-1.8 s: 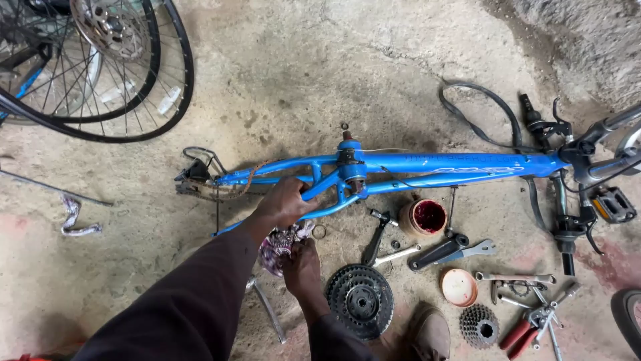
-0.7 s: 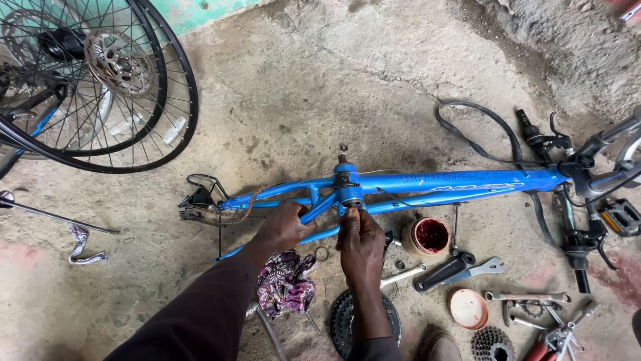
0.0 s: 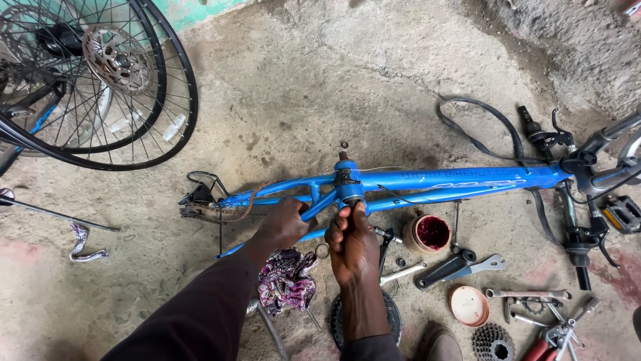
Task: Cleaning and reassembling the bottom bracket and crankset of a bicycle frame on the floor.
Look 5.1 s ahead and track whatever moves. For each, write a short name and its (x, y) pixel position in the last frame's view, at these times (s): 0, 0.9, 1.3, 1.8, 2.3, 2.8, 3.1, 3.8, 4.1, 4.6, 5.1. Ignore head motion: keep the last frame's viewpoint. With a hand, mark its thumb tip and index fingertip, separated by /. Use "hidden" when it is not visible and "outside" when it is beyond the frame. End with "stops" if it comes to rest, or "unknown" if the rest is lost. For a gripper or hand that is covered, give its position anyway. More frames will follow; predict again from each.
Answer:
purple patterned rag: (286, 281) (276, 273) (287, 274) stops
L-shaped socket wrench: (270, 329) (270, 329) (270, 329) (309, 300) (372, 254) (358, 243) (346, 238) (340, 245) (334, 246) (332, 252) (333, 240)
left hand: (318, 216)/(304, 229) (312, 221)/(302, 228) (311, 224)/(303, 228) (315, 219)/(301, 232) (315, 225)/(306, 228) (314, 225)/(306, 228) (315, 221)/(304, 228) (317, 212)/(305, 228) (316, 213)/(304, 228) (319, 215)/(304, 223) (291, 198)/(307, 217)
right hand: (365, 204)/(345, 213) (283, 283)/(279, 295) (258, 335)/(269, 314) unknown

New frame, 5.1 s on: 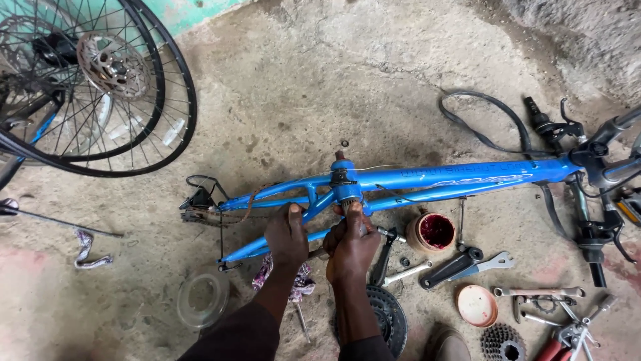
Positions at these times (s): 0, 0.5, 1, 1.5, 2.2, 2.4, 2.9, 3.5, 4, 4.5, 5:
L-shaped socket wrench: (322, 251) (331, 246) (354, 229) (352, 256) (291, 329) (291, 329) (291, 329) (271, 318) (284, 314) (337, 287) (332, 274)
left hand: (287, 204)/(305, 222) (306, 208)/(305, 218) (319, 218)/(302, 233) (316, 228)/(306, 232) (322, 218)/(299, 230) (320, 218)/(299, 231) (320, 219)/(300, 231) (313, 230)/(302, 235) (315, 231)/(302, 238) (317, 231)/(306, 233) (314, 230)/(304, 233)
right hand: (358, 204)/(334, 210) (352, 205)/(335, 210) (350, 206)/(341, 212) (343, 234)/(336, 248) (355, 211)/(348, 227) (359, 210)/(345, 227) (359, 217)/(350, 224) (257, 323)/(271, 298) (274, 312)/(273, 302) (371, 240)/(342, 251) (368, 234)/(351, 251)

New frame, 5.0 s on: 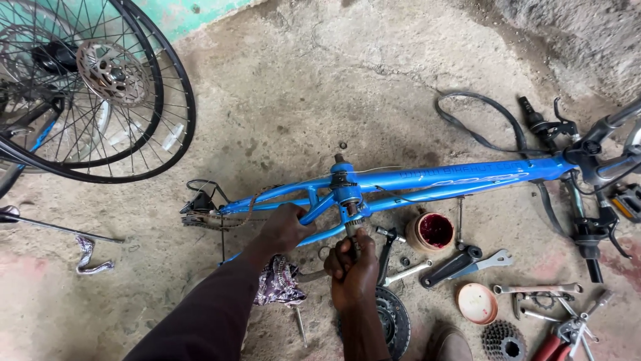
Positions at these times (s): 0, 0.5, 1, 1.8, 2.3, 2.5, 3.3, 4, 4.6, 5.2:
L-shaped socket wrench: (330, 271) (333, 244) (330, 252) (328, 274) (306, 302) stops
right hand: (365, 233)/(348, 249) (363, 218)/(347, 233) (364, 216)/(349, 231) (366, 239)/(345, 255) (348, 234)/(319, 242) (364, 215)/(334, 222) (357, 212)/(335, 223) (355, 211)/(339, 224) (351, 213)/(341, 225) (362, 211)/(348, 224)

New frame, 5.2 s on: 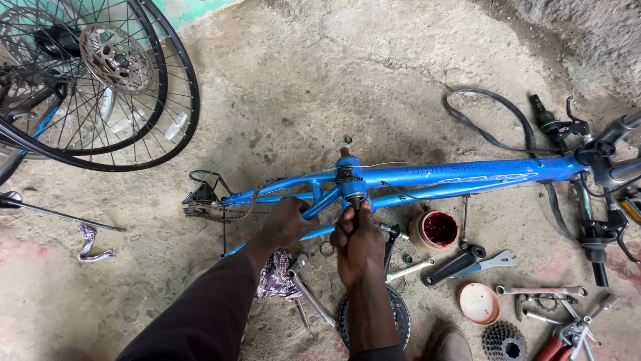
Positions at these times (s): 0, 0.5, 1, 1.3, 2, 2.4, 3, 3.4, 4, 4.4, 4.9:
L-shaped socket wrench: (311, 296) (311, 296) (311, 296) (311, 296) (301, 273) (356, 253) (367, 238) (368, 230) stops
right hand: (368, 204)/(353, 217) (362, 204)/(351, 220) (362, 203)/(354, 219) (341, 215)/(329, 228) (308, 259)/(306, 269) (372, 239)/(355, 259) (353, 221)/(365, 231) (355, 208)/(348, 242) (354, 207)/(346, 241) stops

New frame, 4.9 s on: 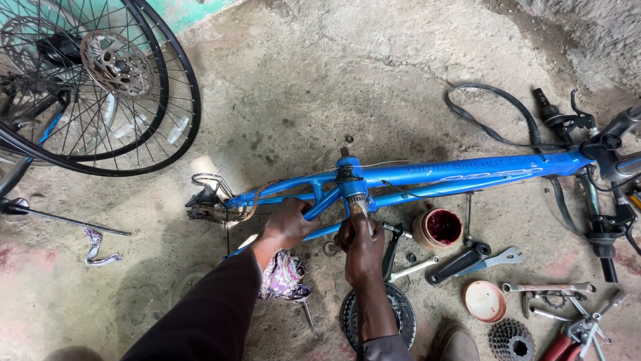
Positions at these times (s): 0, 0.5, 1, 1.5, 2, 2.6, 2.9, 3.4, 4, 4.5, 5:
purple patterned rag: (283, 277) (283, 277) (283, 277) (298, 284) (344, 238) (352, 234) (280, 305) (291, 305) stops
L-shaped socket wrench: (368, 229) (365, 235) (304, 284) (341, 296) stops
thin metal lockring: (330, 248) (330, 248) hidden hidden hidden hidden hidden hidden (334, 235) (331, 257) (378, 210)
left hand: (324, 215)/(302, 229) (319, 221)/(304, 229) (316, 223)/(304, 230) (317, 224)/(305, 230) (318, 220)/(299, 230) (316, 220)/(303, 228) (318, 221)/(303, 228) (318, 215)/(302, 226) (319, 214)/(303, 224) (322, 213)/(305, 226) (314, 211)/(294, 190)
right hand: (358, 206)/(349, 238) (358, 222)/(348, 252) (296, 258)/(318, 250) (332, 264)/(325, 254) (366, 208)/(373, 205) (360, 235)/(360, 248) (253, 301)/(244, 299) (322, 247)/(323, 248) (325, 236)/(327, 238) (316, 268)/(324, 266) (372, 219)/(371, 210)

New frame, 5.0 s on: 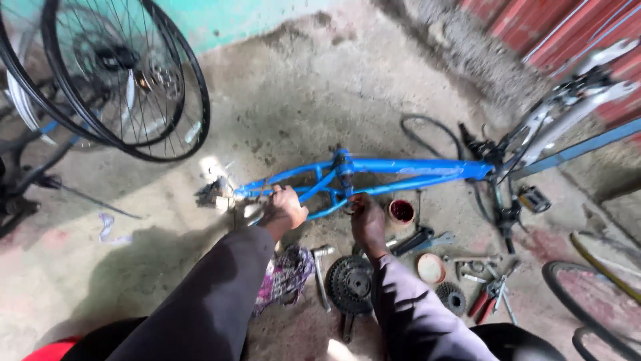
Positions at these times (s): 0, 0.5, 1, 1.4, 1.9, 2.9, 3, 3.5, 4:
thin metal lockring: (355, 204) (366, 201) (357, 206) (343, 203) (345, 203) (380, 164) (379, 163) (365, 167) (353, 170)
left hand: (304, 210)/(287, 195) (345, 219)/(322, 215) (340, 194)/(329, 192) (325, 207)/(315, 200) (328, 197)/(337, 195) (360, 165)/(369, 126) (359, 164)/(369, 129) (355, 162)/(360, 142) (354, 155)/(352, 150)
right hand: (351, 209)/(350, 202) (350, 195)/(367, 191) (344, 201)/(357, 192) (344, 206)/(358, 193) (370, 211)/(343, 198) (365, 184)/(396, 141) (365, 181)/(394, 139) (357, 182)/(377, 148) (346, 187)/(366, 152)

